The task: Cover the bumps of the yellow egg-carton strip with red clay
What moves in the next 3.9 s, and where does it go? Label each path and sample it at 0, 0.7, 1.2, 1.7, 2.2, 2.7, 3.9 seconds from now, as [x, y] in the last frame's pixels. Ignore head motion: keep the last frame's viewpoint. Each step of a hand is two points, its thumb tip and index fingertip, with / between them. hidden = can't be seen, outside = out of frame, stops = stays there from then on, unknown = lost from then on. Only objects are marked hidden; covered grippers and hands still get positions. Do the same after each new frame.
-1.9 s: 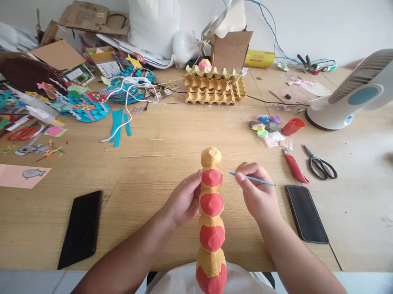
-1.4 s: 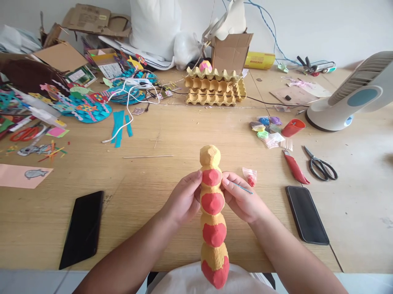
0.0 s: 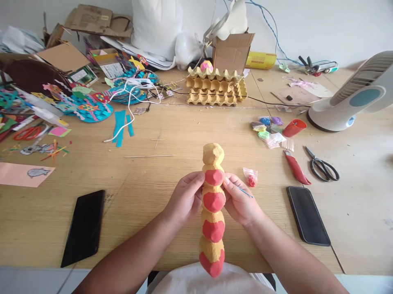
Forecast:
yellow egg-carton strip with red clay: [214, 212] [217, 210] [212, 210] [217, 209] [213, 209] [211, 210] [201, 215]
thin blue sculpting tool: [241, 189] [240, 187] [239, 189] [240, 187] [239, 187] [248, 180] [243, 180]
left hand: [205, 171]/[210, 182] [203, 167]/[211, 178] [205, 169]/[206, 182] [203, 167]/[212, 178] [204, 164]/[213, 173] [208, 168]/[210, 175] [205, 169]/[210, 184]
right hand: [224, 177]/[220, 182] [223, 176]/[221, 182] [222, 178]/[219, 183] [224, 176]/[222, 181] [223, 177]/[221, 182] [235, 166]/[225, 170] [229, 178]/[228, 182]

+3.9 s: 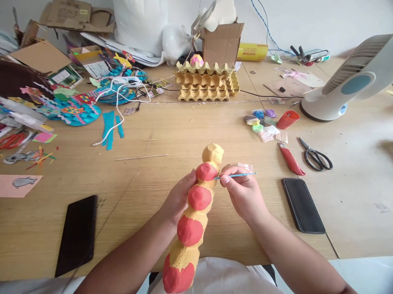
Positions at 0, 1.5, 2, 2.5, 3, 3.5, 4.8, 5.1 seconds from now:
yellow egg-carton strip with red clay: [195, 214] [197, 216] [198, 215] [198, 215] [200, 215] [205, 214] [207, 213] [210, 214]
thin blue sculpting tool: [236, 176] [234, 176] [234, 176] [235, 176] [233, 177] [233, 177] [240, 187] [237, 188]
left hand: [198, 166]/[204, 182] [201, 167]/[211, 177] [205, 166]/[209, 182] [204, 166]/[207, 182] [204, 168]/[209, 181] [202, 169]/[211, 177] [201, 170]/[209, 180] [202, 171]/[211, 181]
right hand: [221, 174]/[221, 179] [222, 172]/[228, 180] [221, 174]/[225, 181] [221, 176]/[227, 182] [219, 176]/[224, 182] [220, 176]/[226, 183] [217, 182]/[216, 185] [215, 182]/[216, 185]

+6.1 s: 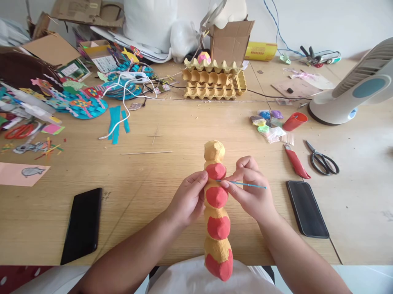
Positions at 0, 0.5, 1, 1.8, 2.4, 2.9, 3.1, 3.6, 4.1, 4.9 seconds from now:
yellow egg-carton strip with red clay: [217, 211] [215, 205] [218, 203] [213, 193] [215, 196] [216, 196] [217, 196] stops
thin blue sculpting tool: [242, 184] [251, 171] [246, 180] [244, 181] [247, 180] stops
right hand: [221, 181]/[227, 186] [235, 157]/[228, 165] [229, 169]/[222, 176] [226, 171]/[222, 180] [224, 169]/[223, 179] [225, 170]/[222, 181] stops

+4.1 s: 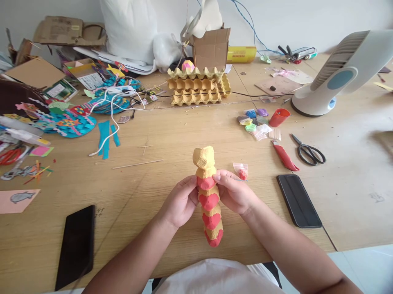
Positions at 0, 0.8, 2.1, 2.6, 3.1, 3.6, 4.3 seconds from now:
yellow egg-carton strip with red clay: [209, 198] [209, 198] [207, 204] [209, 206] [207, 207] [206, 193] [208, 195]
thin blue sculpting tool: [236, 180] [236, 180] [229, 179] [231, 178] [230, 180] [231, 171] [229, 175]
left hand: [198, 175]/[204, 183] [198, 175]/[204, 184] [203, 178]/[202, 178] [204, 178]/[204, 175] [201, 179]/[205, 177] [195, 173]/[205, 176] [198, 177]/[205, 180]
right hand: [214, 173]/[215, 183] [214, 172]/[212, 183] [204, 181]/[206, 180] [203, 179]/[209, 181] [205, 185]/[208, 182] [220, 158]/[211, 169] [212, 179]/[219, 180]

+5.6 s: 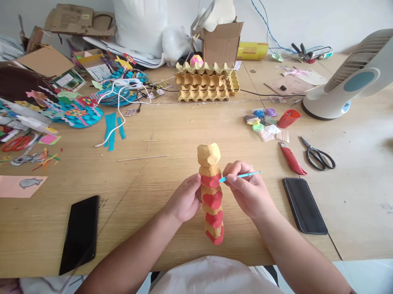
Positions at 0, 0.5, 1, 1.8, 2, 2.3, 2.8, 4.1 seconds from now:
yellow egg-carton strip with red clay: [212, 197] [212, 196] [212, 197] [212, 197] [212, 197] [213, 199] [212, 197] [204, 200]
thin blue sculpting tool: [239, 176] [237, 179] [237, 180] [234, 176] [233, 176] [234, 178] [237, 175] [235, 169]
left hand: [199, 172]/[211, 183] [199, 172]/[213, 182] [200, 174]/[210, 182] [199, 175]/[211, 182] [199, 176]/[212, 182] [199, 179]/[208, 186] [198, 175]/[213, 177] [195, 161]/[204, 171]
right hand: [226, 175]/[233, 184] [216, 179]/[230, 184] [217, 179]/[229, 185] [223, 174]/[232, 184] [223, 175]/[231, 184] [221, 176]/[230, 183] [228, 172]/[235, 179] [224, 167]/[226, 166]

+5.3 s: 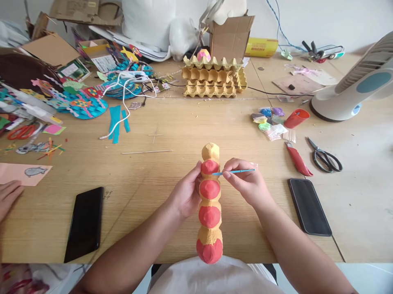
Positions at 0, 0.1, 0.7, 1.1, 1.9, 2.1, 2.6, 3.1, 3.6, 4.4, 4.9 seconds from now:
thin blue sculpting tool: [234, 171] [234, 171] [234, 172] [233, 172] [233, 174] [233, 174] [242, 168] [234, 172] stops
right hand: [221, 172]/[224, 175] [221, 171]/[224, 174] [221, 173]/[223, 176] [221, 172]/[223, 175] [222, 172]/[226, 177] [222, 171]/[226, 177] [233, 166]/[233, 171] [218, 173]/[222, 176] [219, 172]/[223, 176] [219, 172]/[228, 178] [219, 174]/[225, 179]

